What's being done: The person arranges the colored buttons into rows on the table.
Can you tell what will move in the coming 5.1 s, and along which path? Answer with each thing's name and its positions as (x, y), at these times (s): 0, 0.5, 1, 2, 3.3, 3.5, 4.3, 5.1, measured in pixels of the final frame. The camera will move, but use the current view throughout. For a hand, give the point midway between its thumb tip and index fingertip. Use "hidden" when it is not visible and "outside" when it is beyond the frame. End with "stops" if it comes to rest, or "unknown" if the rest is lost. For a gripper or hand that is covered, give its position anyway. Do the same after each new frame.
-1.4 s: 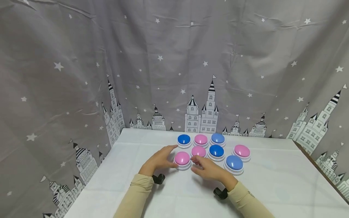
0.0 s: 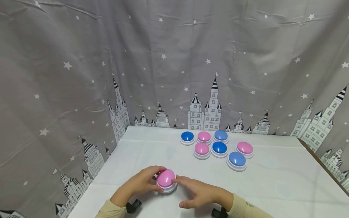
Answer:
pink round button: (202, 150) (202, 150) (202, 150) (202, 150) (181, 156) (177, 159) (173, 165) (174, 164)
left hand: (159, 179) (159, 184) (161, 185) (189, 152) (172, 156) (168, 159) (164, 165) (173, 144)
right hand: (170, 191) (170, 196) (172, 197) (198, 153) (180, 163) (178, 167) (175, 175) (182, 150)

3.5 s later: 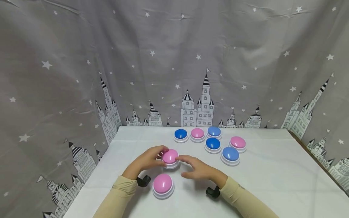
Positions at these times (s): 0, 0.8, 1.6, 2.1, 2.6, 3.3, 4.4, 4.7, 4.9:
pink round button: (171, 158) (166, 164) stops
dark blue round button: (181, 134) (181, 134) (181, 134) (181, 135) (182, 135) (184, 145) (187, 181) (187, 184) (186, 185)
left hand: (162, 158) (158, 165) (167, 143) (172, 135) (173, 134) (176, 145) (178, 181) (178, 185) (178, 186)
right hand: (173, 166) (169, 174) (175, 148) (177, 140) (179, 139) (185, 151) (190, 189) (190, 194) (190, 195)

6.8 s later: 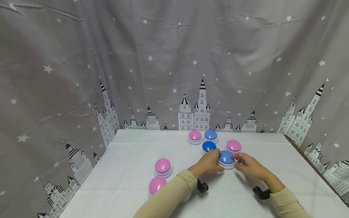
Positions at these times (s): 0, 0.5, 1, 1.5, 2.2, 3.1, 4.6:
light blue round button: (226, 159) (226, 158) (221, 160) (208, 162) (187, 166) (182, 168) hidden
left hand: (215, 162) (217, 159) (212, 160) (199, 162) (179, 166) (174, 168) (200, 149)
right hand: (226, 160) (226, 160) (221, 162) (208, 166) (188, 171) (183, 175) (208, 152)

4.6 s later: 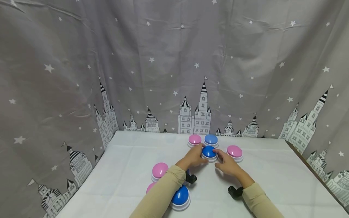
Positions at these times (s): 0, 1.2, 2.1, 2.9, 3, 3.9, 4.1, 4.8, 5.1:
dark blue round button: (209, 153) (208, 168) (203, 193) (203, 198) stops
left hand: (200, 153) (200, 168) (196, 193) (194, 197) (194, 197) (212, 162) (216, 157) (221, 151) (222, 151)
right hand: (208, 156) (210, 173) (206, 199) (207, 202) (207, 202) (223, 163) (228, 157) (234, 154) (232, 156)

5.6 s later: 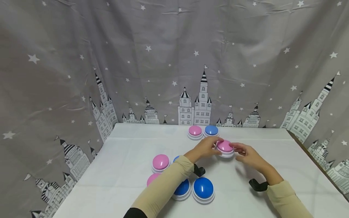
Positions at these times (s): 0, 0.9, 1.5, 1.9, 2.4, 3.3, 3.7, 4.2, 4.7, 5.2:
pink round button: (225, 148) (205, 163) (201, 167) stops
pink round button: (195, 131) (195, 131) (195, 131) (195, 131) (195, 131) (195, 131) (195, 133) (194, 135) (203, 142) (219, 160)
left hand: (216, 147) (196, 161) (194, 166) (195, 167) (194, 167) (184, 135) (185, 133) (186, 133) (194, 141) (209, 160)
right hand: (226, 151) (206, 165) (204, 170) (204, 170) (203, 170) (197, 137) (192, 134) (193, 135) (204, 144) (221, 163)

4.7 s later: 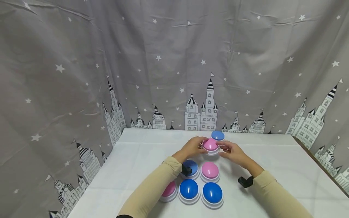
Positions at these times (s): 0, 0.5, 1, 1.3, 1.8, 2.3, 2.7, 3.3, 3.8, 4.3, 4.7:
pink round button: (210, 146) (227, 164) (237, 184) (238, 193) (237, 196) stops
light blue round button: (218, 136) (218, 136) (218, 136) (218, 136) (218, 136) (218, 136) (218, 136) (218, 136) (216, 137) (216, 139) (224, 148)
left hand: (201, 145) (217, 163) (227, 183) (228, 193) (227, 196) (226, 196) (216, 165) (206, 142) (207, 138) (207, 138) (213, 147)
right hand: (211, 148) (229, 166) (239, 185) (240, 194) (239, 197) (239, 193) (231, 169) (219, 142) (215, 140) (216, 142) (224, 152)

